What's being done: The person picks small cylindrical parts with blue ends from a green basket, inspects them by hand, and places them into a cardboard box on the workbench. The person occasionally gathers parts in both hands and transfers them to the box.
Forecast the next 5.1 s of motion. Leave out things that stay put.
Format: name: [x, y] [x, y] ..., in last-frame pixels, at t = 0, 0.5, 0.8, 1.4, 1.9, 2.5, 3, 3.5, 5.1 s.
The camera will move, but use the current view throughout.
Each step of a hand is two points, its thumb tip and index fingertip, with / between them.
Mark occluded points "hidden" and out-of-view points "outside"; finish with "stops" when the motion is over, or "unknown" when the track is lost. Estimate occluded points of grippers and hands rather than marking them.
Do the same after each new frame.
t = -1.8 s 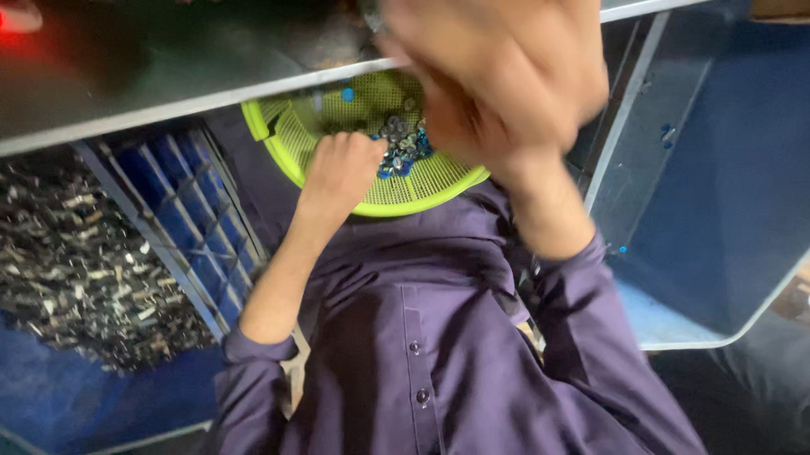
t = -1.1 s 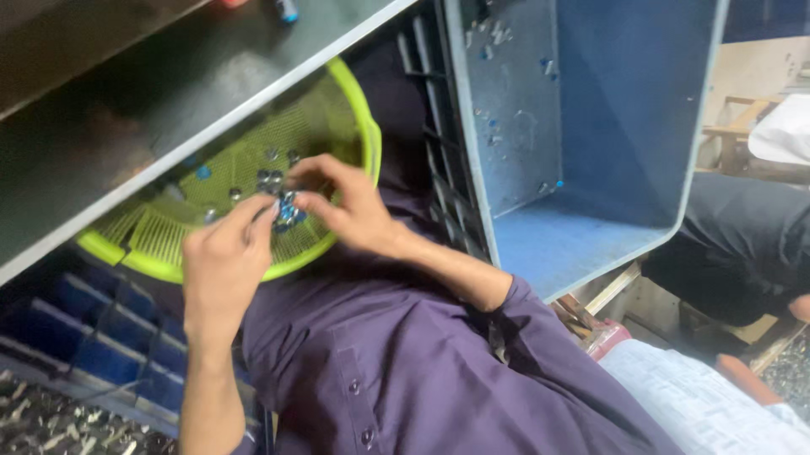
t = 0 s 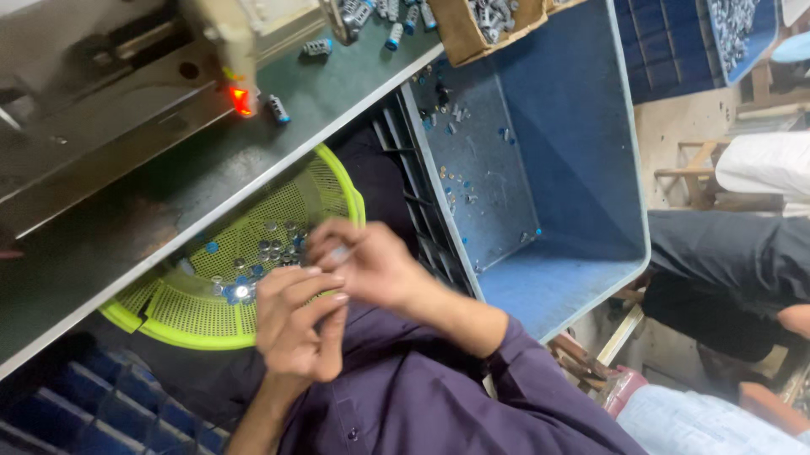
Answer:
small cylindrical part with blue end: hidden hidden hidden [274, 281] [302, 261] [34, 106] [175, 223] [252, 288] hidden
left hand: [335, 290]/[333, 286] [213, 255]/[208, 252] [250, 284]/[243, 272] [265, 288]/[245, 282] [273, 323]/[271, 309] [223, 332]/[261, 318] [166, 357]/[204, 346] [223, 309]/[214, 305] [290, 258]/[273, 223]
right hand: [336, 221]/[337, 224] outside [367, 199]/[365, 195] [302, 265]/[288, 262] [305, 266]/[315, 243] [63, 89]/[44, 86] [189, 295]/[176, 266] [267, 283]/[277, 260] unknown

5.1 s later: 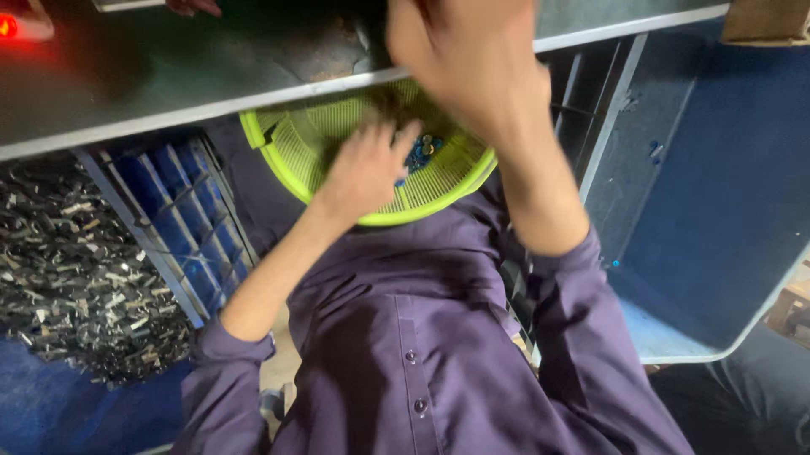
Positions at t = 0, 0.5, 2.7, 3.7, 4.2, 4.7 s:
green plastic basket: [367, 142] [367, 142] hidden [500, 213] [615, 70] outside
left hand: [408, 160]/[414, 117] [425, 183]/[447, 145] [399, 191]/[405, 189] [312, 237]/[319, 215] [296, 230]/[301, 236] [203, 287]/[215, 276]

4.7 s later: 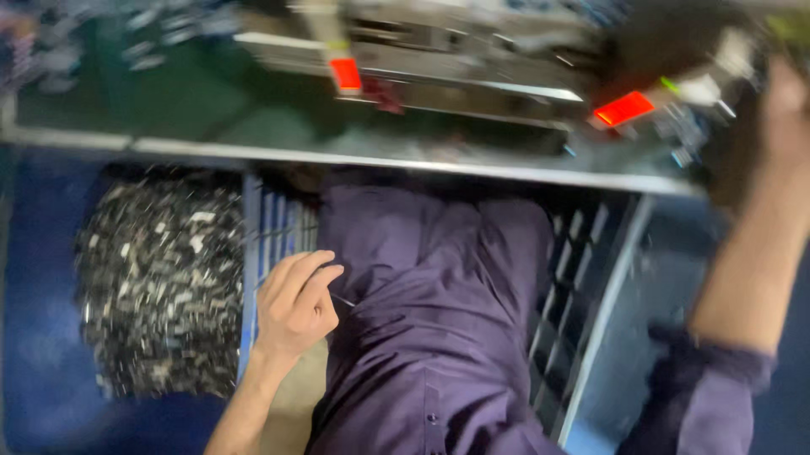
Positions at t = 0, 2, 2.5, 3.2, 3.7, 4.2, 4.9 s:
large blue plastic crate: [677, 303] [677, 303] [677, 303] [665, 367] [685, 387] [699, 394] [707, 395]
right hand: [771, 37]/[762, 33] [629, 256]/[639, 245] [596, 271]/[609, 263] [550, 344]/[587, 343] [544, 342]/[578, 343] [542, 341]/[573, 345] [544, 339]/[570, 343]

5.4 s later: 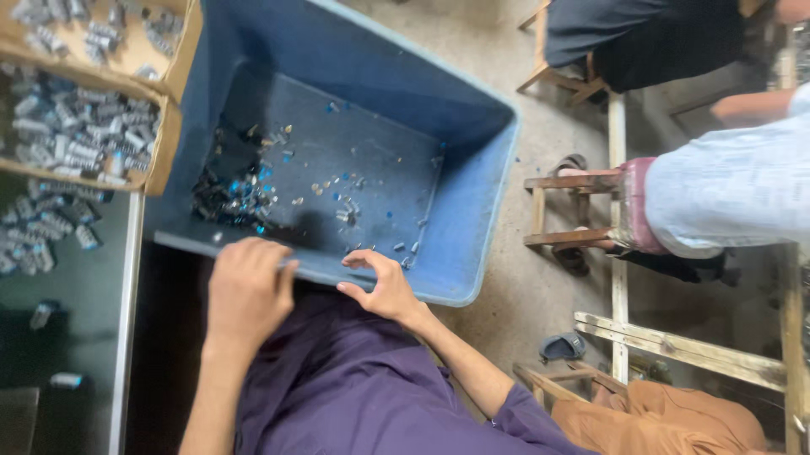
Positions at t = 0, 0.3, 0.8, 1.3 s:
left hand: [293, 271]/[283, 257] [281, 265]/[267, 252] [314, 289]/[293, 282] [313, 278]/[291, 273]
right hand: [335, 283]/[343, 253] [356, 246]/[363, 229] [386, 250]/[396, 232] [343, 218]/[349, 196]

